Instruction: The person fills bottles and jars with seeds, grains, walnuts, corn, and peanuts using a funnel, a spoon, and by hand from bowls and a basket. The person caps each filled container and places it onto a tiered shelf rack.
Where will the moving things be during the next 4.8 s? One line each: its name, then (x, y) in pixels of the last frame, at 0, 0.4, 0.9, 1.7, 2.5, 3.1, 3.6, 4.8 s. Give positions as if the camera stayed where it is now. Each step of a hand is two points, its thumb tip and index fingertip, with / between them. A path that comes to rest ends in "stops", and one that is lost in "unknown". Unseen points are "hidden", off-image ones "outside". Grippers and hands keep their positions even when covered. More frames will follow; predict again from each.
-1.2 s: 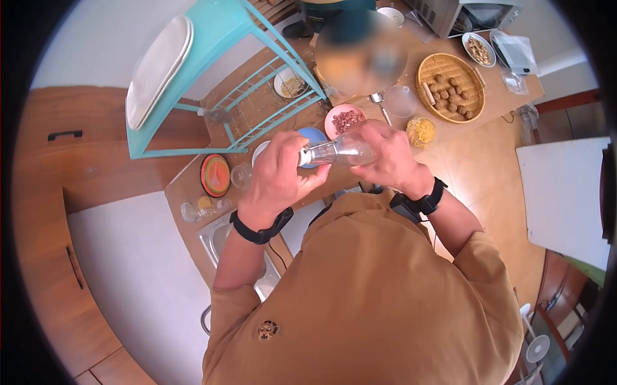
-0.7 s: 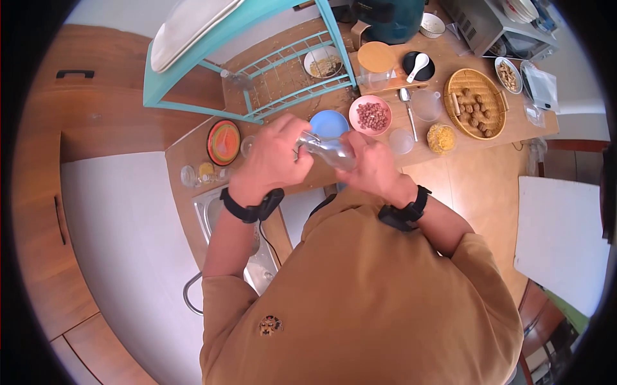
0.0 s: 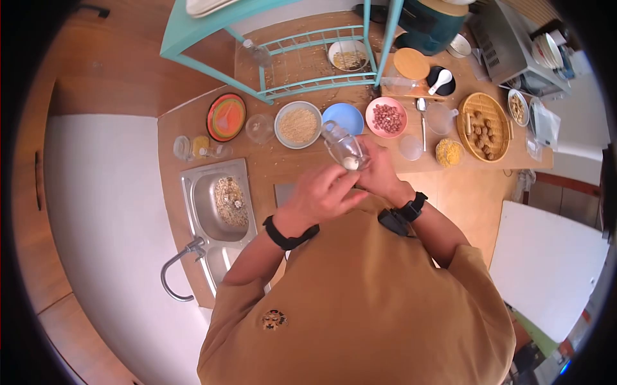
small clear bottle: (344, 146) (318, 178) (307, 170) (304, 167) (306, 164) (304, 162) hidden hidden
white bottle cap: (350, 164) (322, 193) hidden hidden hidden hidden hidden hidden
translucent plastic funnel: (440, 118) (440, 118) (440, 118) (440, 118) (441, 117) (445, 95) (282, 184) (320, 155)
left hand: (356, 185)/(353, 176) (319, 185)/(314, 167) (309, 176)/(304, 165) (310, 169)/(304, 160) (310, 168)/(307, 157) (313, 168)/(304, 153) (315, 197)/(313, 184) (311, 160)/(311, 152)
right hand: (344, 169)/(351, 143) (329, 189)/(319, 165) (405, 163)/(414, 158) (414, 149)/(417, 146) (450, 108)/(456, 110) (456, 134)/(452, 134) (311, 197)/(307, 190) (306, 167)/(303, 158)

